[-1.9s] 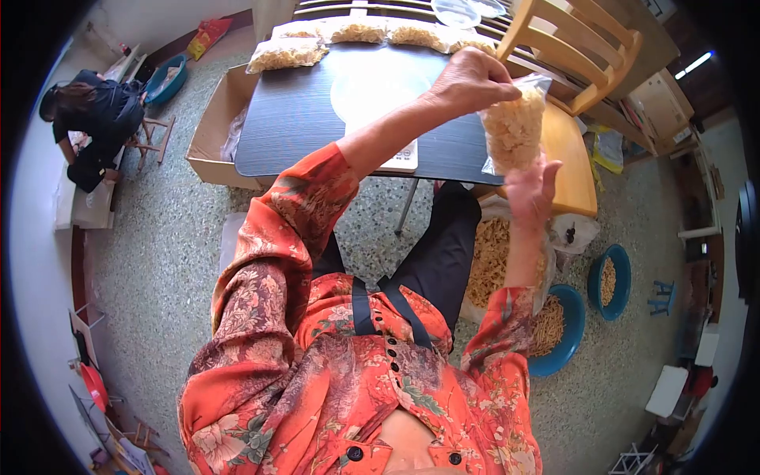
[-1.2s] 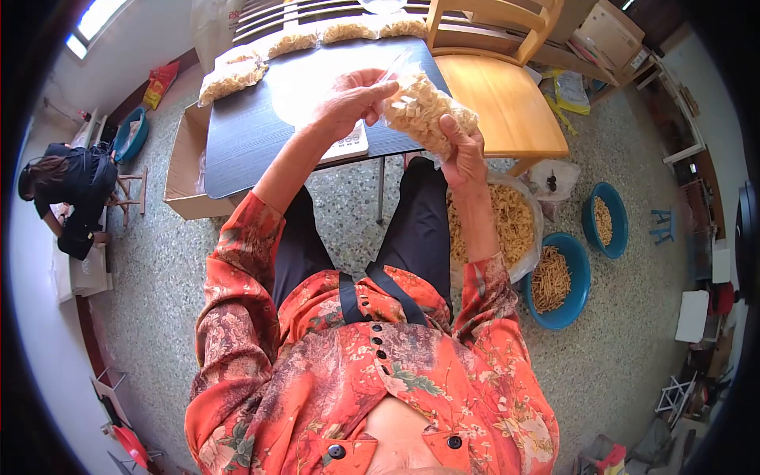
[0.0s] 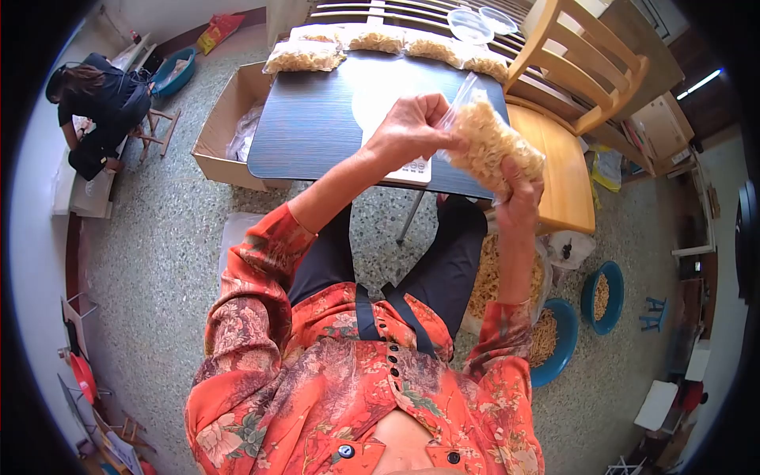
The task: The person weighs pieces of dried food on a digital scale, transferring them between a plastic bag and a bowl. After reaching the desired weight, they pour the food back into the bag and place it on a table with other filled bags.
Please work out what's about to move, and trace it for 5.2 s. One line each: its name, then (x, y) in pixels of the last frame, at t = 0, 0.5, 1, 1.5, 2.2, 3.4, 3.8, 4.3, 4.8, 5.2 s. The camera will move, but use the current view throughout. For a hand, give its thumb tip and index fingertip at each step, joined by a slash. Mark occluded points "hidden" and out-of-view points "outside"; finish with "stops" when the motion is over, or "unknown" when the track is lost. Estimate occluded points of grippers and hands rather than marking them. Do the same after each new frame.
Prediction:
clear plastic bag filled with dried food: (492, 144) (443, 15) (387, 46) (382, 62) (382, 61) (383, 58) (395, 60) stops
left hand: (471, 142)/(447, 128) outside (356, 35)/(352, 38) (345, 60)/(342, 62) (358, 50)/(357, 35) (361, 56)/(361, 30) (383, 74)/(387, 50) (383, 76)/(386, 51) (390, 70)/(391, 47) (395, 72)/(398, 56)
right hand: (508, 157)/(512, 139) (485, 17)/(467, 14) (416, 42)/(412, 45) (406, 55)/(409, 63) (404, 53)/(409, 62) (407, 57)/(409, 63) (407, 56)/(410, 63) (407, 56)/(411, 62) (458, 60)/(457, 65) (489, 97)/(482, 101)

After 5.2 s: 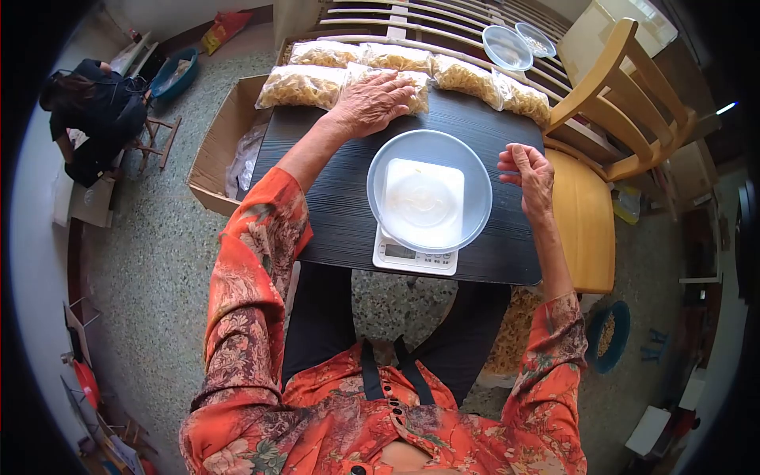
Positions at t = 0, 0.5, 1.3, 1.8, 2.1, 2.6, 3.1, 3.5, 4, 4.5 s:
left hand: (409, 107)/(412, 86) (312, 98)/(308, 77) (275, 276)/(289, 301) (282, 269)/(293, 294) (286, 267)/(292, 294) (296, 268)/(296, 293) (298, 271)/(294, 294) (302, 270)/(298, 294) stops
right hand: (515, 146)/(506, 147) (535, 231)/(523, 222) (534, 312)/(523, 304) (516, 317)/(529, 311) (505, 300)/(523, 288) (484, 320)/(498, 307) (505, 323)/(528, 307) (473, 318)/(499, 302) (487, 318)/(509, 300) (485, 321)/(498, 299)

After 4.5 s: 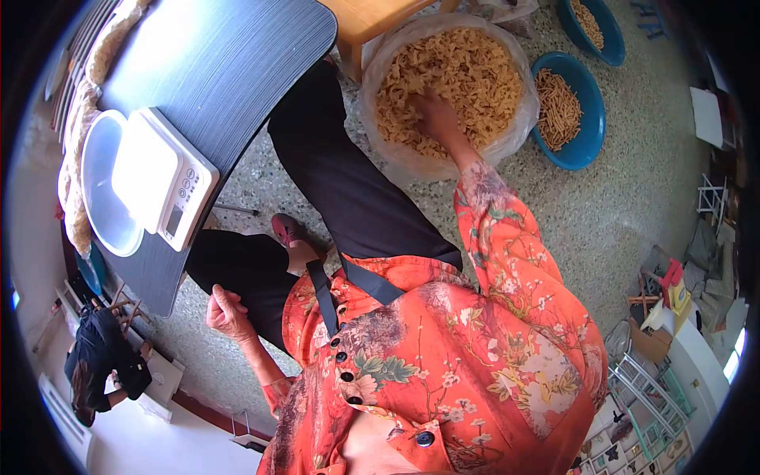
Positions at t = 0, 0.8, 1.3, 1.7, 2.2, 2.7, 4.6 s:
handful of dried yellow food strips: hidden (423, 116) (432, 106) (451, 94) (478, 91) (474, 89) (126, 148)
left hand: (215, 286)/(235, 297) (215, 284)/(235, 296) (216, 283)/(235, 294) (216, 282)/(235, 293) (222, 273)/(239, 284) (230, 269)/(243, 281) (218, 285)/(227, 289)
right hand: (421, 127)/(409, 97) (424, 122)/(413, 101) (429, 116)/(433, 89) (447, 100)/(461, 80) (480, 90)/(484, 74) (472, 88)/(478, 72) (108, 96)/(114, 94)

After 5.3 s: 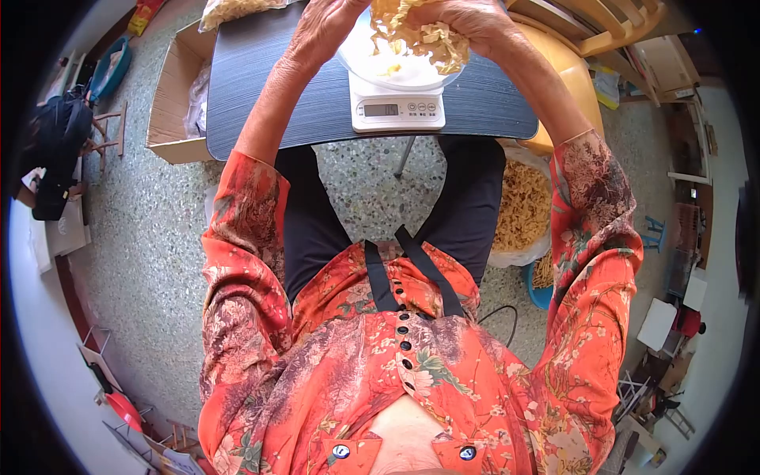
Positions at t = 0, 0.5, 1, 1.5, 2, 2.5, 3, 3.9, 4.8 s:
handful of dried yellow food strips: (419, 33) (400, 33) (409, 38) (394, 31) stops
small piece of dried yellow food: hidden hidden hidden hidden (358, 71) (358, 61) (346, 36) outside (341, 3)
left hand: outside outside (398, 2)/outside outside (337, 62)/(328, 46) (365, 72)/(351, 62) (351, 46)/(339, 39) outside (347, 5)/(346, 4)
right hand: (409, 15)/outside (393, 28)/(383, 2) (398, 32)/outside outside outside (492, 152)/(485, 148) (475, 169)/(467, 161) (474, 146)/(469, 140) (460, 55)/(460, 47)

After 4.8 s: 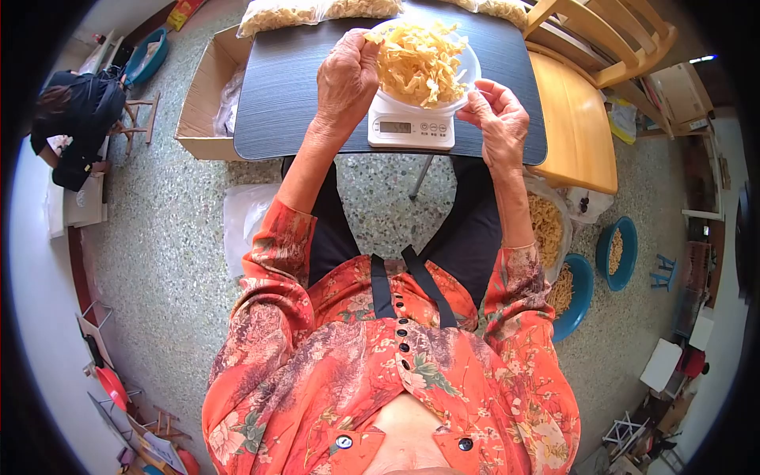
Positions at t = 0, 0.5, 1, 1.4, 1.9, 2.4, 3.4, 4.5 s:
small piece of dried yellow food: (373, 38) (347, 36) (414, 210) stops
small clump of dried yellow food strips: hidden hidden hidden hidden hidden (403, 26) (444, 12) (438, 24)
left hand: (378, 40)/(377, 38) (352, 35)/(363, 34) (401, 216)/(413, 213) (401, 215)/(410, 211) stops
right hand: (473, 91)/(473, 84) (481, 90)/(490, 88) (460, 55)/(463, 53) (407, 25)/(412, 4) (389, 54)/(395, 32) (413, 32)/(414, 21) outside (440, 11)/(444, 7)

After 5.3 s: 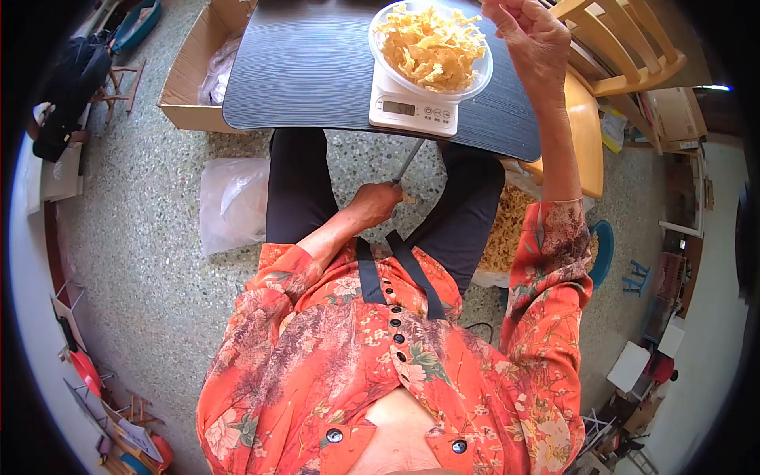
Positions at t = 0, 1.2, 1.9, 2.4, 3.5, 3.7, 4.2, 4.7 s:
small clump of dried yellow food strips: hidden hidden (549, 75) (534, 68) (431, 194) (420, 191) (438, 194) (549, 111)
left hand: (392, 201)/(395, 197) (392, 203)/(389, 200) (393, 200)/(391, 198) (395, 201)/(392, 198) (404, 188)/(405, 190) (406, 200)/(404, 202) (419, 210)/(420, 203) (397, 197)/(396, 195)
right hand: (486, 3)/(488, 0) (475, 71)/(475, 64) (558, 55)/(545, 56) (545, 54)/(532, 49) (422, 191)/(418, 186) (412, 191)/(408, 186) (431, 186)/(426, 189) (531, 101)/(523, 99)

